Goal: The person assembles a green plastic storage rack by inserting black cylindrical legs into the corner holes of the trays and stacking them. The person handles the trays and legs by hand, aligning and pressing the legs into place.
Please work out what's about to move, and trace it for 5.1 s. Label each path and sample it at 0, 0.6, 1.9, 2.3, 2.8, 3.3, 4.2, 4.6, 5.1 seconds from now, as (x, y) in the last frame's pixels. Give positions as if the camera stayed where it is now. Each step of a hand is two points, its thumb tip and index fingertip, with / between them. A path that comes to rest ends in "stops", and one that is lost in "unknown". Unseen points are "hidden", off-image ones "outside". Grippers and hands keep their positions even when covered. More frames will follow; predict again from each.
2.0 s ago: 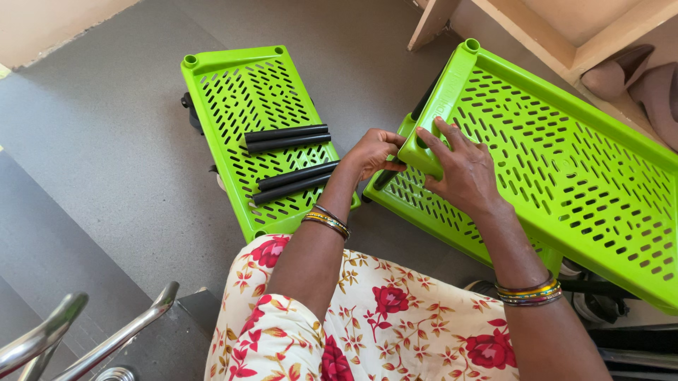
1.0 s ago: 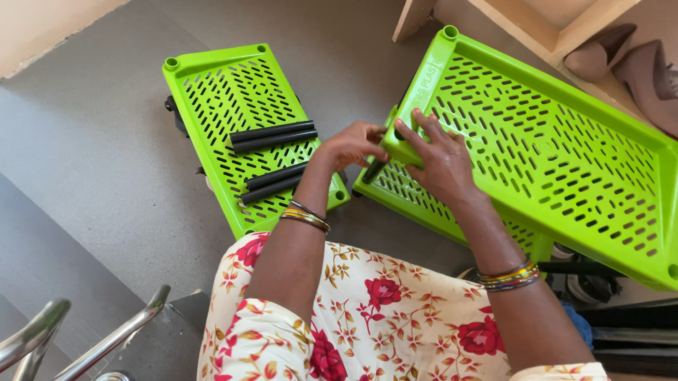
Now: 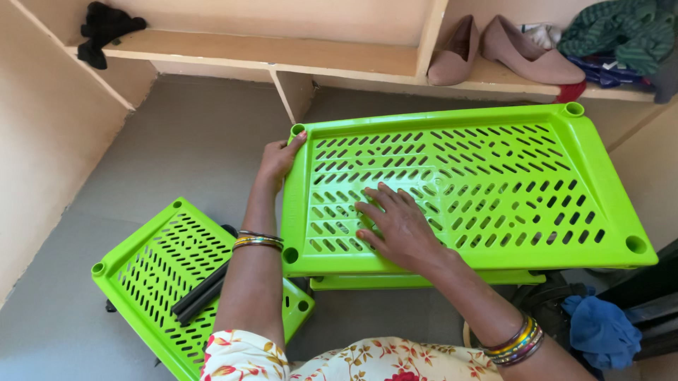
green plastic two-tier rack: (440, 190) (442, 190) (447, 194) (446, 193) (445, 195) (436, 181) (389, 244) (372, 260) (395, 233)
left hand: (304, 137)/(304, 150) (301, 139)/(310, 149) (303, 141)/(307, 148) (303, 142)/(313, 152) (299, 140)/(311, 151) (281, 158)/(295, 158) (300, 236)/(301, 219) (306, 234)/(310, 223) (286, 204)/(293, 202)
right hand: (361, 233)/(360, 205) (361, 236)/(360, 206) (366, 237)/(365, 208) (367, 238)/(367, 208) (368, 242)/(367, 208) (430, 265)/(374, 218) (276, 238)/(272, 216) (276, 231)/(278, 218) (278, 214)/(268, 195)

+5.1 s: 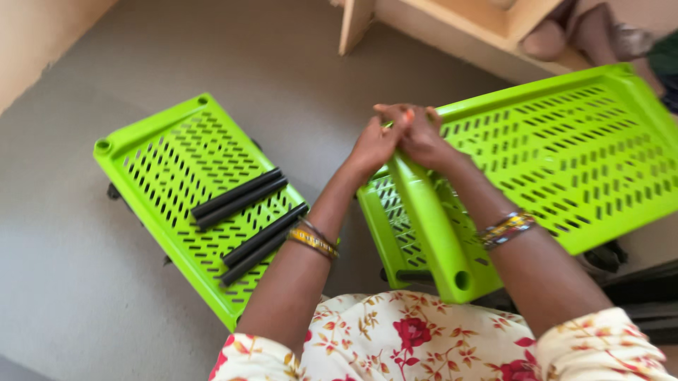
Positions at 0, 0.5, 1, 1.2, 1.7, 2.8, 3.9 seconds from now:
green plastic two-tier rack: (524, 175) (559, 167) (524, 162) (526, 158) (543, 149) (528, 140) (509, 136)
left hand: (403, 117)/(389, 122) (444, 179)/(418, 148) (405, 144)/(379, 128) (379, 153)/(360, 153) (392, 124)/(374, 124) (357, 112)/(357, 122) (438, 135)/(401, 95)
right hand: (387, 128)/(376, 104) outside outside/(677, 182) outside/(668, 189) outside (657, 192)/outside (598, 161)/(636, 124)

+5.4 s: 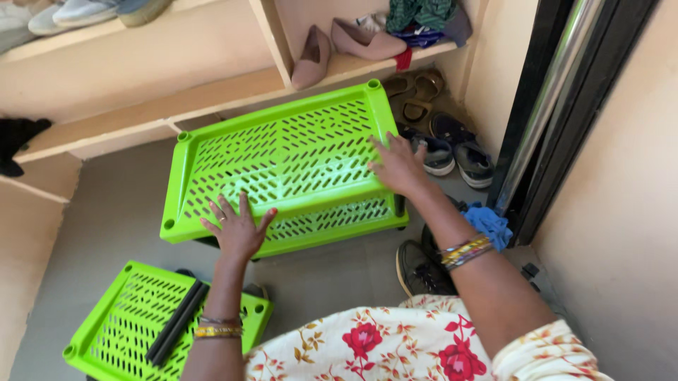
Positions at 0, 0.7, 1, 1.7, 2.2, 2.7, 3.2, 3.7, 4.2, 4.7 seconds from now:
green plastic two-tier rack: (284, 164) (290, 166) (288, 169) (304, 172) (299, 176) (313, 170) (305, 170) (301, 169) (304, 168) (301, 173)
left hand: (275, 210)/(240, 190) (307, 208)/(284, 181) (209, 200)/(173, 192) (221, 206)/(186, 188) (219, 194)/(177, 175) (228, 180)/(196, 160) (226, 183)/(191, 166) (230, 224)/(198, 209) (231, 229)/(199, 210) (142, 250)/(165, 240)
right hand: (372, 168)/(376, 138) (382, 154)/(391, 129) (377, 154)/(391, 124) (374, 149)/(396, 116) (365, 148)/(390, 120) (367, 123)/(390, 86) (359, 138)/(386, 84) (362, 172)/(389, 138) (365, 176)/(388, 142) (207, 219)/(198, 190)

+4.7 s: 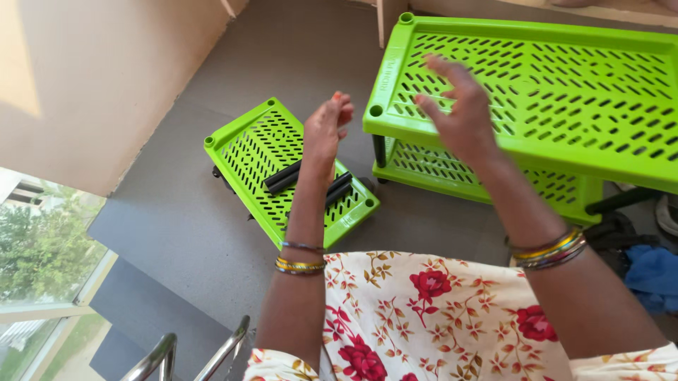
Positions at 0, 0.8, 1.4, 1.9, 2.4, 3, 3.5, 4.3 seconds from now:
black cylindrical leg: (335, 197) (335, 197) (309, 202) (311, 223) (306, 199) (416, 103) outside outside
left hand: (334, 102)/(346, 102) (299, 216)/(297, 209) (301, 221)/(303, 217) (304, 237)/(299, 227) (290, 202)/(287, 206) (427, 71)/(407, 65) outside outside
right hand: (421, 101)/(432, 63) (322, 208)/(316, 208) (321, 212)/(316, 210) (331, 215)/(325, 213) (342, 206)/(338, 194) (405, 133)/(414, 119) outside outside

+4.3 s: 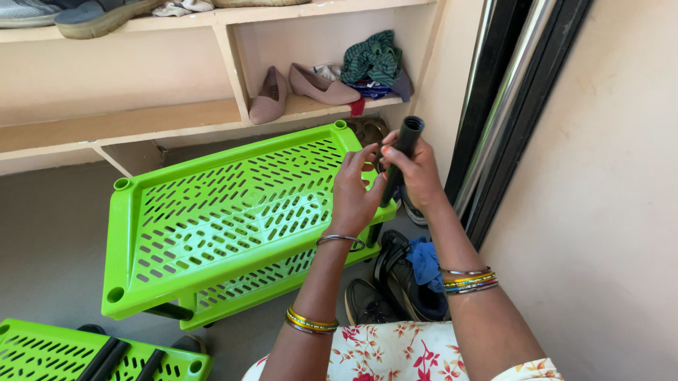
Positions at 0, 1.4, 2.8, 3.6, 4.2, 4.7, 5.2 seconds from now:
black cylindrical leg: (398, 161) (399, 159) (380, 163) (390, 164) (391, 166) (387, 166) (386, 156)
left hand: (385, 178)/(376, 146) (398, 192)/(383, 174) (337, 252)/(330, 198) (327, 234)/(337, 198) (350, 252)/(337, 202) (428, 154)/(416, 123) (412, 128)/(396, 143)
right hand: (386, 150)/(387, 143) (379, 146)/(386, 150) (357, 152)/(372, 146) (367, 160)/(377, 169) (369, 160)/(379, 167) (365, 226)/(368, 188) (363, 218)/(360, 187)

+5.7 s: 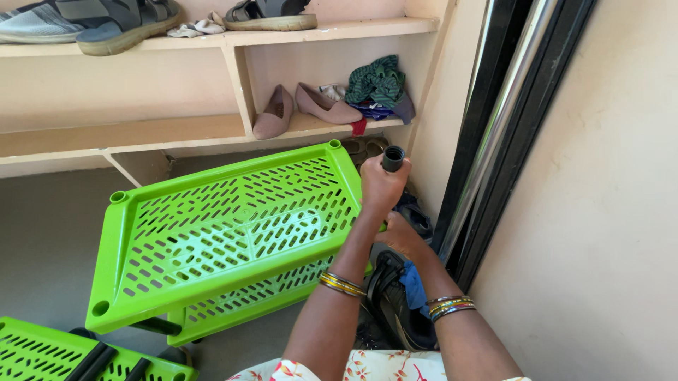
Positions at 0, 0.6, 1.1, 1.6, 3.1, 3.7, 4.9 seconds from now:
black cylindrical leg: (388, 178) (382, 190) (380, 198) (386, 194) (383, 197) stops
left hand: (407, 161)/(399, 171) (331, 282)/(318, 218) (307, 262)/(323, 225) (310, 255)/(322, 220) (309, 254)/(320, 220) (311, 256)/(318, 220) (346, 256)/(365, 228)
right hand: (363, 237)/(362, 214) (362, 221)/(366, 193) (358, 193)/(368, 200) (360, 191)/(369, 198) (357, 199)/(367, 202) (357, 195)/(366, 199) (366, 181)/(377, 188)

